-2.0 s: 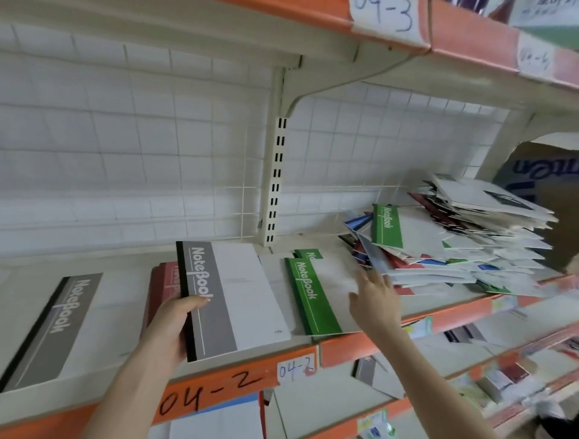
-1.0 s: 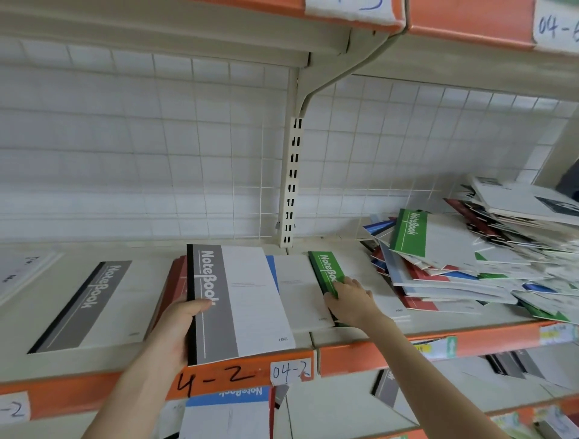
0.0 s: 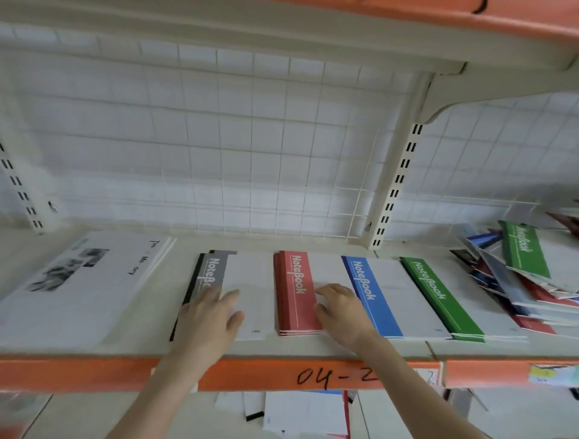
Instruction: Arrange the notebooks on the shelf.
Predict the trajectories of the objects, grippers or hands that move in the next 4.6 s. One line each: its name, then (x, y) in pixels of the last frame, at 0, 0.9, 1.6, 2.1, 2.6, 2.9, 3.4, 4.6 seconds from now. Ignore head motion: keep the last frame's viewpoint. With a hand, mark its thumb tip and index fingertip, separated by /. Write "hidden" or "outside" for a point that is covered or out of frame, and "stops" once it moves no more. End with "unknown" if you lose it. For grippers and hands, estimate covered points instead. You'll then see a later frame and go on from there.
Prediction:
green and white notebook: (548, 254) (548, 254) (550, 260) (512, 278) (463, 292) (461, 294) (463, 331) (467, 341)
gray and white notebook: hidden hidden hidden outside outside outside (516, 296) hidden
left hand: (241, 311)/(236, 288) (399, 298)/(390, 283) (479, 286)/(462, 265) (485, 267)/(498, 279) (466, 283)/(459, 269) (459, 280)/(458, 276) (465, 284)/(458, 277) (473, 289)/(464, 289)
right hand: (315, 298)/(310, 290) (513, 282)/(512, 274) outside/(575, 284) outside/(551, 308) (558, 280)/(560, 284) outside (569, 286)/(547, 291) (545, 277)/(537, 266)

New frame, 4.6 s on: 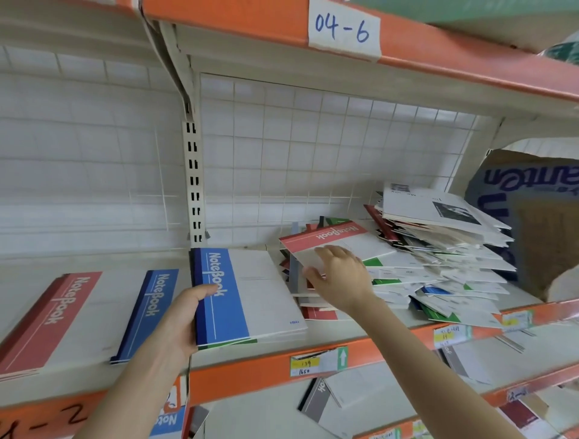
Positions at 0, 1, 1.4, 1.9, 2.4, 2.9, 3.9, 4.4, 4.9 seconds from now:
blue and white notebook: (246, 294) (231, 333) (226, 335) (211, 342) (202, 341) (180, 341) (151, 384) (147, 380) (178, 352)
red and white notebook: (337, 246) (249, 291) (248, 293) (240, 289) (212, 329) (205, 340) (190, 359) (188, 365) (206, 340)
green and white notebook: hidden (368, 241) (366, 242) (350, 232) (228, 291) (225, 298) (220, 310) (220, 314) (225, 326)
gray and white notebook: hidden hidden hidden (353, 247) (353, 247) (356, 240) (358, 242) (359, 242) (221, 296)
left hand: (225, 286)/(227, 288) (227, 287)/(230, 290) (225, 287)/(229, 291) (216, 290)/(222, 283) (213, 284)/(223, 283) (208, 293)/(216, 287) (198, 299)/(208, 303) (197, 305)/(208, 311) (205, 286)/(220, 295)
right hand: (306, 263)/(312, 254) (344, 264)/(335, 259) (352, 261)/(354, 253) (367, 244)/(361, 242) (239, 327)/(232, 321) (332, 255)/(333, 261) (321, 257)/(322, 261) (324, 246)/(328, 247) (258, 322)/(246, 317)

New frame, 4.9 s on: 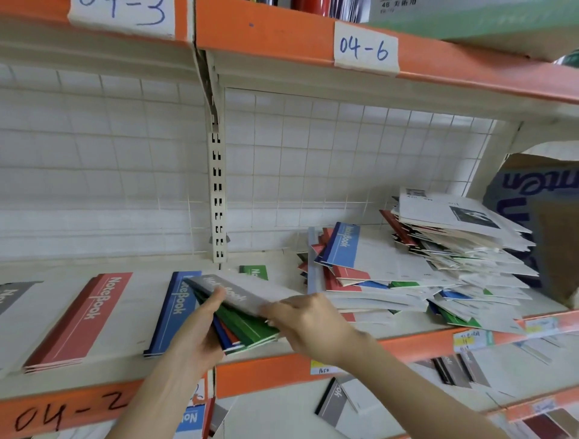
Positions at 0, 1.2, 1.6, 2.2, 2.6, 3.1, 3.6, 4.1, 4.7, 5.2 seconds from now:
blue and white notebook: (223, 335) (190, 343) (133, 376) (20, 389) outside outside hidden hidden hidden hidden
red and white notebook: (232, 337) (200, 345) (145, 378) (32, 392) outside outside hidden hidden hidden outside
green and white notebook: (249, 324) (222, 345) (159, 371) (57, 388) (7, 392) outside outside outside outside (30, 325)
gray and white notebook: (249, 292) (222, 303) (144, 341) (98, 323) (64, 326) (69, 315) (51, 322) (38, 323) outside outside
blue and white notebook: (366, 251) (263, 285) (182, 315) (225, 306) (207, 306) stops
left hand: (230, 286)/(244, 295) (207, 289)/(216, 294) (162, 317)/(167, 318) (70, 329)/(75, 331) (21, 334)/(36, 334) (11, 326)/(18, 332) outside outside outside outside
right hand: (281, 320)/(269, 315) (278, 306)/(253, 300) (207, 317)/(207, 313) (254, 300)/(260, 297) (231, 308)/(245, 298) (110, 312)/(122, 319) (74, 319)/(87, 303) (39, 325)/(64, 321) outside (72, 328)/(82, 326)

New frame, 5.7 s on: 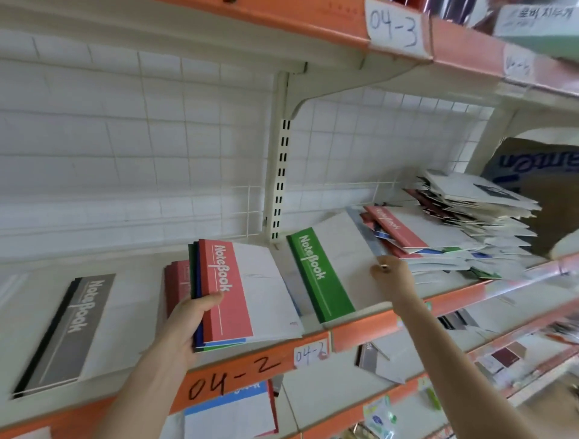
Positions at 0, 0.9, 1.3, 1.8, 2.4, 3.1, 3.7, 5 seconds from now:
green and white notebook: (222, 347) (244, 345) (235, 346) (232, 347) (221, 351) (106, 381) (53, 395) (187, 335)
blue and white notebook: (226, 342) (241, 341) (232, 343) (229, 343) (218, 347) (132, 314) (95, 319) (289, 284)
red and white notebook: (246, 290) (273, 288) (263, 288) (260, 289) (248, 290) (220, 285) (186, 299) (157, 319)
green and white notebook: (337, 266) (345, 273) stops
left hand: (228, 293)/(222, 289) (241, 293)/(235, 289) (228, 293)/(224, 293) (226, 294)/(223, 297) (217, 306)/(213, 301) (111, 326)/(112, 319) (64, 339)/(64, 332) (187, 294)/(188, 283)
right hand: (375, 271)/(369, 267) (328, 290)/(328, 283) (329, 281)/(323, 273) (320, 285)/(315, 273) (301, 266)/(297, 278) (270, 281)/(269, 273) (245, 291)/(247, 286) (323, 278)/(322, 275)

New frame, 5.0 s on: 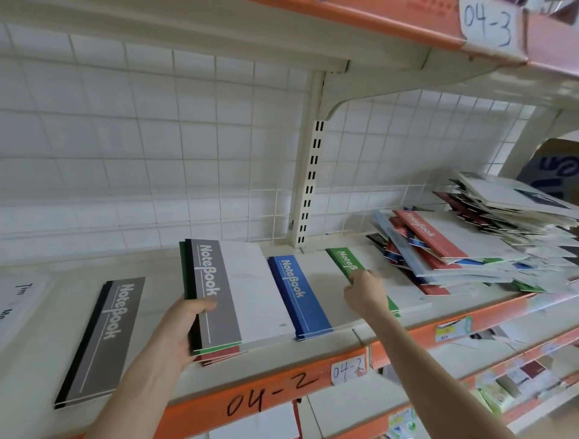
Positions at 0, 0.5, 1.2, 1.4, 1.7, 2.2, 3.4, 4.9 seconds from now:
green and white notebook: (222, 347) (119, 319) outside outside outside (217, 311) (406, 276) (547, 302)
gray and white notebook: (240, 293) (217, 297) (169, 317) (153, 322) (154, 306) stops
red and white notebook: (452, 234) (452, 234) (452, 234) (452, 234) (452, 234) (452, 234) (452, 234) (387, 253)
left hand: (222, 304)/(222, 292) (187, 310)/(184, 296) outside outside outside/(12, 345) (218, 310)/(217, 290) (399, 310)/(388, 287) (399, 248)/(407, 255)
right hand: (355, 288)/(353, 284) (241, 289)/(251, 296) (185, 312)/(198, 300) (163, 319)/(180, 311) (158, 307)/(169, 313) (270, 307)/(279, 311) (450, 272)/(445, 263) (449, 279)/(425, 272)

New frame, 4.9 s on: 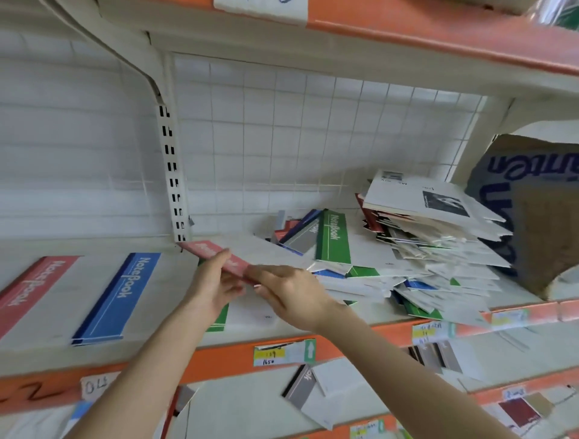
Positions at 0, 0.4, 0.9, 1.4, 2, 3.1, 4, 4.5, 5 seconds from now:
red and white notebook: (249, 256) (222, 275) (240, 282) (245, 283) (225, 327) (220, 337) (225, 332) hidden hidden
green and white notebook: (357, 241) (353, 240) (355, 239) (333, 226) (242, 283) (250, 292) (209, 282) (233, 342) (244, 337)
gray and white notebook: (306, 240) (306, 240) (306, 240) (306, 240) (329, 238) (323, 239) (259, 279) (247, 283) hidden
blue and white notebook: (297, 230) (297, 230) (297, 230) (297, 230) (297, 230) (297, 230) (297, 230) (322, 241) (246, 286)
left hand: (231, 249)/(244, 259) (213, 270)/(207, 257) (226, 276)/(222, 264) (229, 274)/(228, 265) (229, 280)/(230, 272) (229, 286)/(234, 286) (238, 269)/(245, 273) (223, 282)/(227, 279) (230, 276)/(232, 279)
right hand: (256, 289)/(245, 279) (321, 257)/(322, 250) (320, 254)/(330, 250) (336, 239)/(330, 232) (323, 247)/(321, 241) (316, 258)/(322, 249) (296, 300)/(285, 301) (325, 253)/(329, 253) (282, 291)/(275, 294)

